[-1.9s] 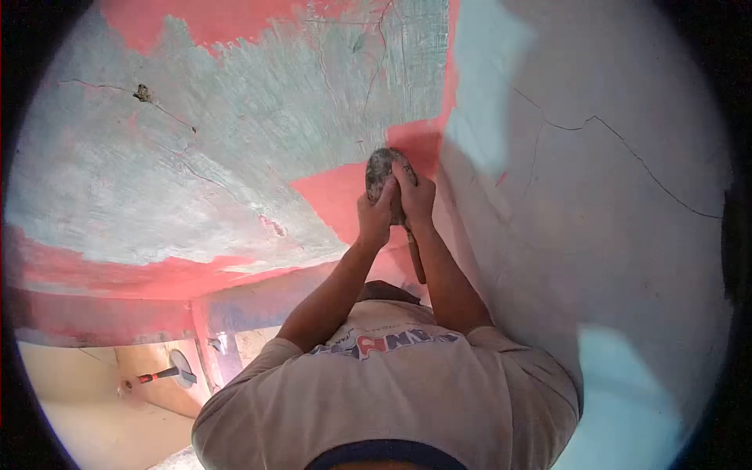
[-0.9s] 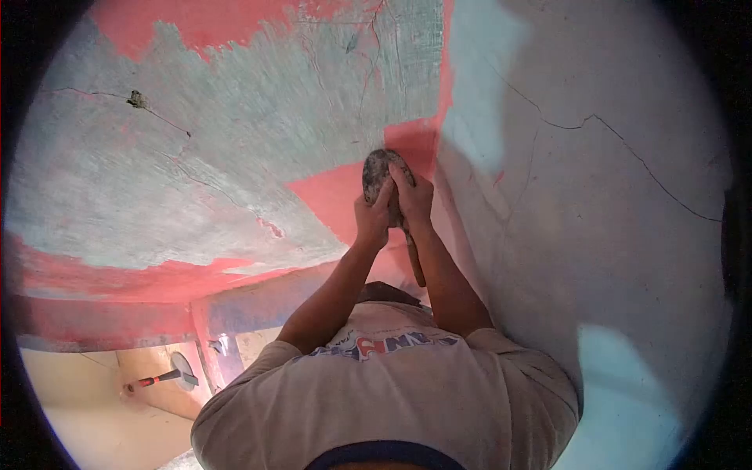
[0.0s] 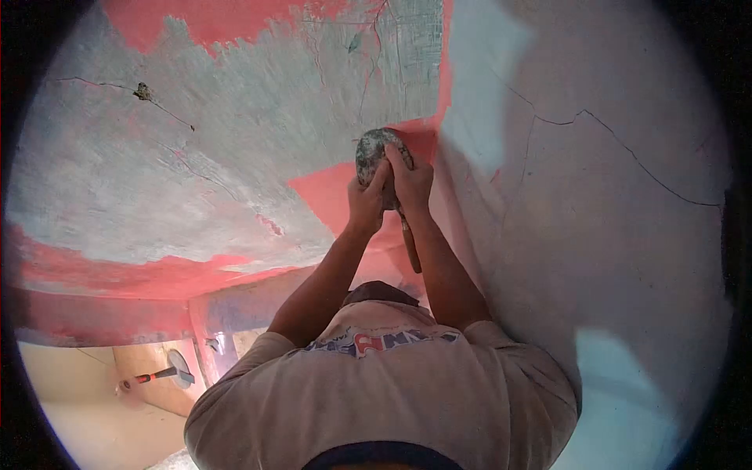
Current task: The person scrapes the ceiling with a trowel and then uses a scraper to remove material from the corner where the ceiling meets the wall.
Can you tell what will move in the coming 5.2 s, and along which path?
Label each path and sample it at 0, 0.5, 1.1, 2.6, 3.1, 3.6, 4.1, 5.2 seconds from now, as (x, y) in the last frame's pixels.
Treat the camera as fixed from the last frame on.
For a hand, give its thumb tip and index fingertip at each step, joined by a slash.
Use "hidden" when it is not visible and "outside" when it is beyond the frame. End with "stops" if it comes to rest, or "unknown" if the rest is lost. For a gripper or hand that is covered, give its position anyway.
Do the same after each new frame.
metal trowel with wooden handle: (378, 153) (382, 173) (384, 161) (387, 166) (383, 154) (385, 155) (392, 174) (390, 171)
left hand: (383, 167)/(390, 167) (384, 184)/(391, 186) (389, 177)/(395, 178) (391, 178)/(397, 180) (391, 168)/(395, 172) (391, 168)/(396, 170) (399, 186)/(402, 187) (390, 189)/(396, 188)
right hand: (391, 150)/(393, 153) (391, 170)/(396, 174) (396, 161)/(398, 164) (397, 165)/(401, 166) (397, 151)/(397, 157) (397, 151)/(398, 152) (403, 171)/(405, 177) (400, 168)/(400, 170)

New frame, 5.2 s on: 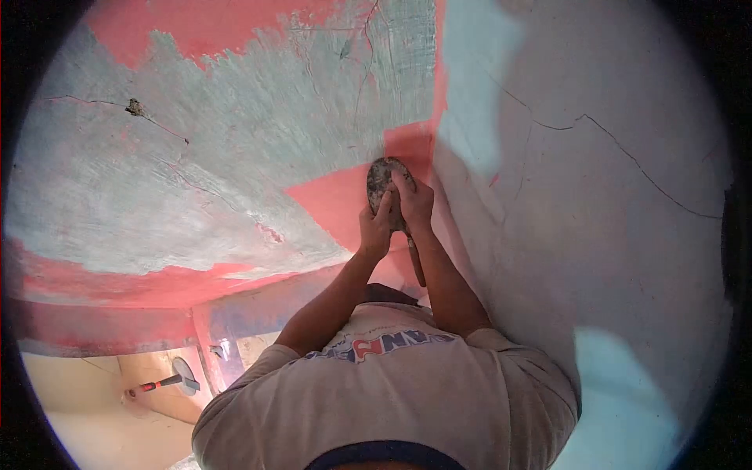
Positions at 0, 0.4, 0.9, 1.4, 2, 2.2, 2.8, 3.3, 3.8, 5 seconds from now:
metal trowel with wooden handle: (387, 176) (381, 147) (389, 177) (389, 179) (393, 182) (390, 174) (391, 178) (391, 182) (391, 173) (391, 162)
left hand: (387, 194)/(394, 192) (383, 171)/(391, 166) (389, 196)/(396, 191) (390, 194)/(395, 190) (394, 199)/(400, 195) (389, 188)/(394, 184) (390, 191)/(394, 188) (391, 193)/(396, 188) (392, 190)/(397, 183) (392, 182)/(396, 179)
right hand: (396, 172)/(397, 174) (392, 143)/(393, 142) (400, 174)/(400, 179) (398, 175)/(404, 183) (403, 181)/(406, 186) (399, 169)/(402, 175) (399, 172)/(404, 177) (402, 177)/(405, 182) (401, 169)/(405, 177) (402, 159)/(404, 166)

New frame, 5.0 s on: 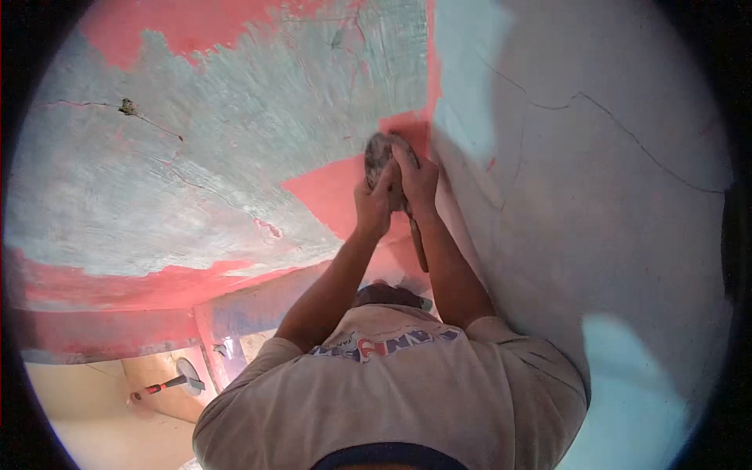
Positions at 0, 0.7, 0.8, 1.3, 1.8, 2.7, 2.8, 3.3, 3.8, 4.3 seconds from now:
metal trowel with wooden handle: (387, 154) (387, 148) (386, 154) (387, 166) (383, 145) (383, 136) (385, 154) (386, 170) (379, 165) (383, 171)
right hand: (397, 150)/(400, 157) (399, 142)/(400, 146) (399, 150)/(401, 155) (397, 154)/(399, 156) (395, 136)/(396, 139) (398, 133)/(405, 130) (397, 148)/(401, 149) (398, 164)/(400, 168) (392, 160)/(397, 164) (411, 186)/(403, 194)

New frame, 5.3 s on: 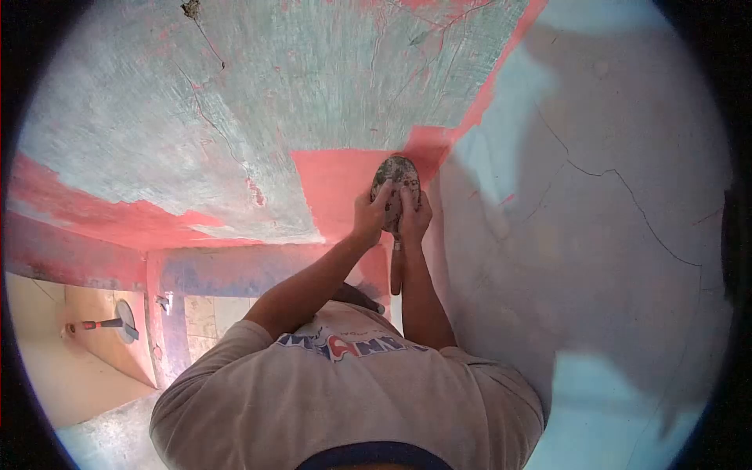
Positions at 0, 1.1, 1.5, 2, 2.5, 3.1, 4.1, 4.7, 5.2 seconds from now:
metal trowel with wooden handle: (397, 181) (397, 172) (413, 144) (398, 176) (410, 145) (401, 174) (406, 174) stops
left hand: (388, 183)/(395, 184) (394, 181)/(395, 185) (405, 154)/(410, 159) (391, 181)/(397, 184) (398, 154)/(404, 159) (392, 179)/(397, 181) (397, 180)/(402, 180) stops
right hand: (406, 189)/(405, 186) (408, 176)/(401, 176) (427, 149)/(428, 141) (406, 179)/(403, 180) (421, 150)/(418, 147) (409, 174)/(408, 176) (415, 176)/(413, 175) (412, 181)/(412, 183) (415, 175)/(412, 177)

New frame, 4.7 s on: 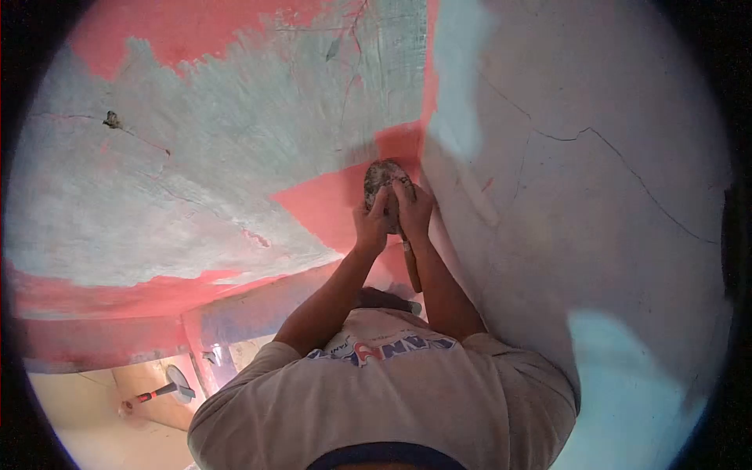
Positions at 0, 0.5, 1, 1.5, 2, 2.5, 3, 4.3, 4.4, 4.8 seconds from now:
metal trowel with wooden handle: (388, 181) (388, 177) (388, 164) (388, 171) (388, 152) (384, 173) stops
left hand: (383, 190)/(390, 189) (381, 186)/(388, 187) (382, 176)/(388, 173) (380, 177)/(387, 180) (384, 166)/(388, 162) (378, 180)/(385, 181) (381, 185)/(385, 187) (386, 184)/(389, 182) (386, 179)/(391, 179) (386, 182)/(387, 184)
right hand: (397, 183)/(399, 184) (397, 178)/(395, 179) (397, 168)/(396, 167) (399, 167)/(397, 161) (401, 156)/(398, 150) (393, 172)/(393, 168) (396, 175)/(393, 178) (398, 171)/(396, 174) stops

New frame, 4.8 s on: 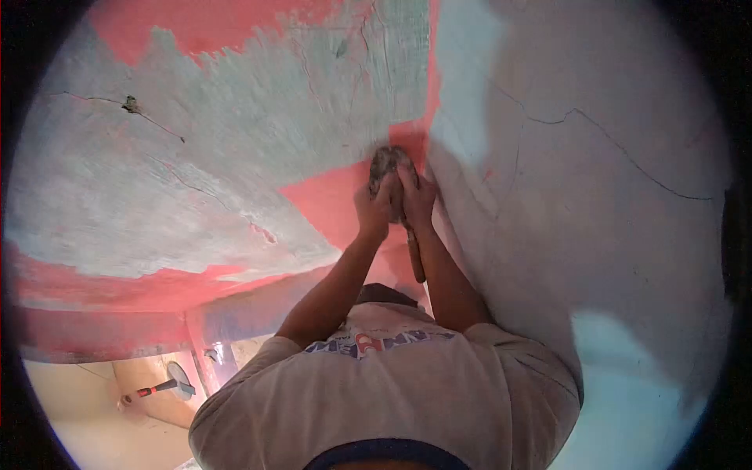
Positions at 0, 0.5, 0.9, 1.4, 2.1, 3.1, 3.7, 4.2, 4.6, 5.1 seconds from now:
metal trowel with wooden handle: (392, 168) (391, 154) (392, 143) (388, 163) (380, 183) (391, 180) (392, 173) (389, 166) (392, 189) (395, 187)
left hand: (390, 176)/(391, 179) (387, 164)/(391, 171) (389, 156)/(391, 160) (383, 184)/(384, 181) (373, 186)/(382, 191) (388, 188)/(391, 190) (391, 181)/(394, 184) (389, 177)/(390, 178) (383, 185)/(389, 185) (385, 184)/(392, 182)
right hand: (403, 166)/(397, 166) (401, 158)/(397, 154) (408, 139)/(403, 134) (398, 165)/(386, 171) (394, 191)/(390, 190) (400, 185)/(396, 187) (402, 179)/(397, 182) (401, 175)/(394, 178) (407, 206)/(398, 204) (410, 242)/(404, 246)

